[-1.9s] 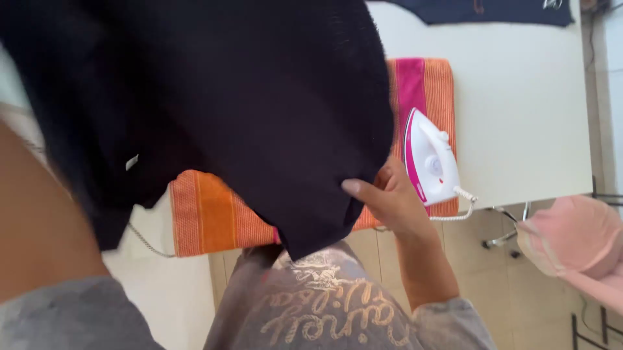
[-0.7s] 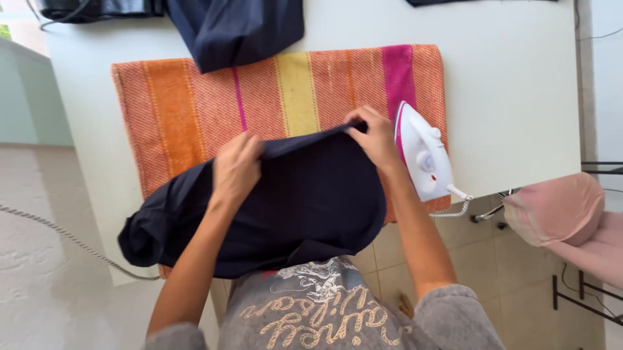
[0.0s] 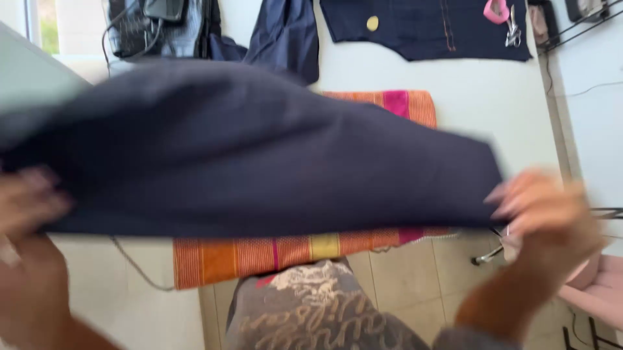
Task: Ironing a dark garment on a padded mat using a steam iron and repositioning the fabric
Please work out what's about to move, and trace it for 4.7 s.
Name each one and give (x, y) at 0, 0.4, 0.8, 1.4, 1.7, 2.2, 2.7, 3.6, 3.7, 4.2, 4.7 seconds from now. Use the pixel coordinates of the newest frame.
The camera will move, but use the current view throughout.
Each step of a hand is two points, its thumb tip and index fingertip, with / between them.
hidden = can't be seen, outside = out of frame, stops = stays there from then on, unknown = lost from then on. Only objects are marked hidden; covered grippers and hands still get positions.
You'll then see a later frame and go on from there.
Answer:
dark navy garment piece: (253, 160) (291, 213) (284, 210) (272, 207) (276, 213) (287, 230) (262, 75) (283, 138) (279, 146) (284, 163) (284, 163)
white and pink steam iron: (418, 172) (418, 172) (418, 172) (418, 172) (418, 172) (418, 172) (418, 172) (418, 172) (418, 172) (413, 175) (385, 180)
right hand: (525, 207)/(513, 216) (370, 292)/(363, 293) (364, 226)/(364, 215) (371, 243)/(379, 242) (356, 216)/(363, 205) (429, 144)/(435, 146) (436, 172)/(436, 172) (362, 195)/(368, 194) (375, 199)/(385, 203) (419, 179)/(439, 166) (385, 182)/(391, 173)

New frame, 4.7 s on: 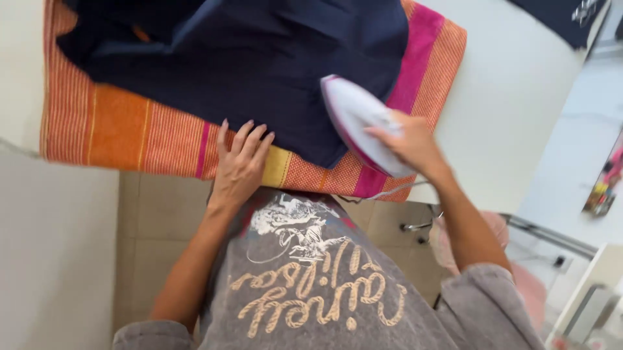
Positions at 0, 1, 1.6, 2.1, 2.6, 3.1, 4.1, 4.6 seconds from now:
dark navy garment piece: (258, 53) (263, 38) (244, 18) (253, 17) (237, 13) (240, 14) (270, 52) (242, 23)
white and pink steam iron: (368, 126) (232, 166) (152, 130) (107, 112) (118, 115) (208, 115) (338, 160) (192, 134)
left hand: (265, 148)/(272, 135) (115, 71)/(97, 74) (66, 68)/(63, 76) (68, 43)/(58, 44) (49, 37)/(41, 53) (50, 36)/(43, 49) (50, 27)/(50, 56) (51, 38)/(48, 50)
right hand: (366, 128)/(378, 120) (265, 165)/(285, 149) (199, 125)/(213, 104) (158, 112)/(177, 92) (178, 121)/(202, 98) (247, 119)/(272, 108) (347, 160)/(358, 142) (223, 139)/(250, 124)

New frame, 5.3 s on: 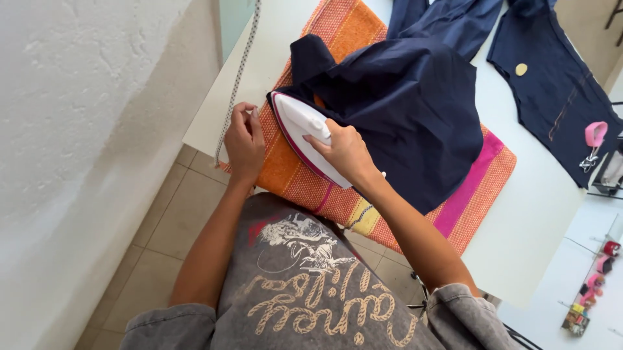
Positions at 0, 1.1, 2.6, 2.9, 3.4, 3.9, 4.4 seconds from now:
white and pink steam iron: (309, 134) (303, 134) (387, 234) (399, 219) (405, 222) (474, 225) (478, 238)
left hand: (253, 113)/(253, 109) (247, 112)/(251, 110) (332, 172)/(334, 167) (355, 181)/(358, 179) (383, 212)/(402, 197) (387, 223)/(406, 209) (339, 139)/(367, 138)
right hand: (308, 139)/(323, 134) (300, 138)/(314, 130) (404, 239)/(412, 234) (422, 225)/(426, 221) (433, 228)/(438, 225) (505, 206)/(537, 207) (469, 128)/(468, 127)

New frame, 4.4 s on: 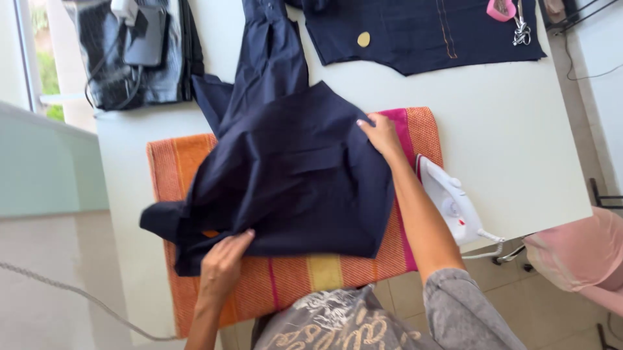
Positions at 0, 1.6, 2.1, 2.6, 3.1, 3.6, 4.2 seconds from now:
dark navy garment piece: (287, 180) (257, 179) (295, 181) (293, 169) stops
white and pink steam iron: (450, 202) (450, 202) (450, 202) (448, 193) (454, 184) (369, 231) (317, 231)
left hand: (232, 252)/(251, 234) (72, 228)/(68, 228) (251, 242)/(265, 228) (341, 256)/(354, 242) (338, 257)/(348, 238) (311, 251)/(305, 231) (239, 243)/(220, 229)
right hand: (359, 121)/(363, 117) (434, 276)/(430, 282) (398, 254)/(380, 238) (437, 210)/(437, 198) (445, 185)/(457, 194) (370, 245)/(376, 230) (306, 250)/(318, 236)

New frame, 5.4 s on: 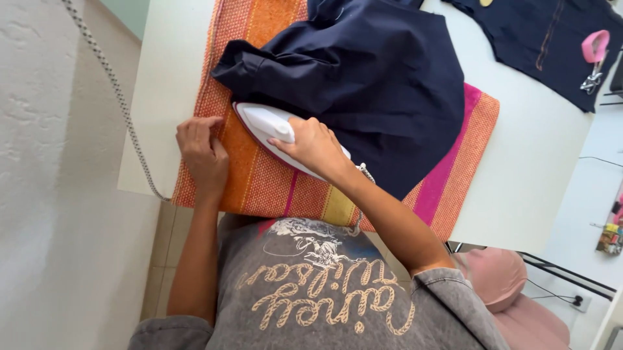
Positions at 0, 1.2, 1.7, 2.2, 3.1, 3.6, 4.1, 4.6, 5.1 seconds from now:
white and pink steam iron: (282, 136) (326, 175) (363, 183) (376, 208) (360, 182) (283, 134) stops
left hand: (208, 140)/(222, 121) (210, 140)/(224, 123) (211, 140)/(226, 123) (214, 138)/(228, 123) (216, 141)/(227, 125) (209, 138)/(225, 131) stops
right hand: (272, 140)/(289, 136) (324, 177)/(337, 169) (359, 189)/(371, 184) (379, 210)/(390, 208) (361, 190)/(377, 186) (277, 142)/(295, 136) stops

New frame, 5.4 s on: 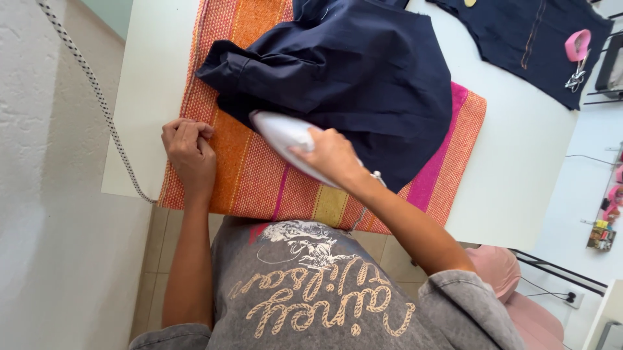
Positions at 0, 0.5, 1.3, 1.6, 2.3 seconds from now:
white and pink steam iron: (296, 144) (340, 187) (395, 215) (336, 170) (344, 182)
left hand: (194, 133)/(212, 134) (196, 135)/(213, 134) (211, 125)/(211, 111) (199, 123)/(190, 107) (211, 120)/(207, 105)
right hand: (291, 152)/(305, 141) (342, 190)/(354, 180) (392, 220)/(404, 215) (332, 178)/(346, 170) (342, 187)/(356, 181)

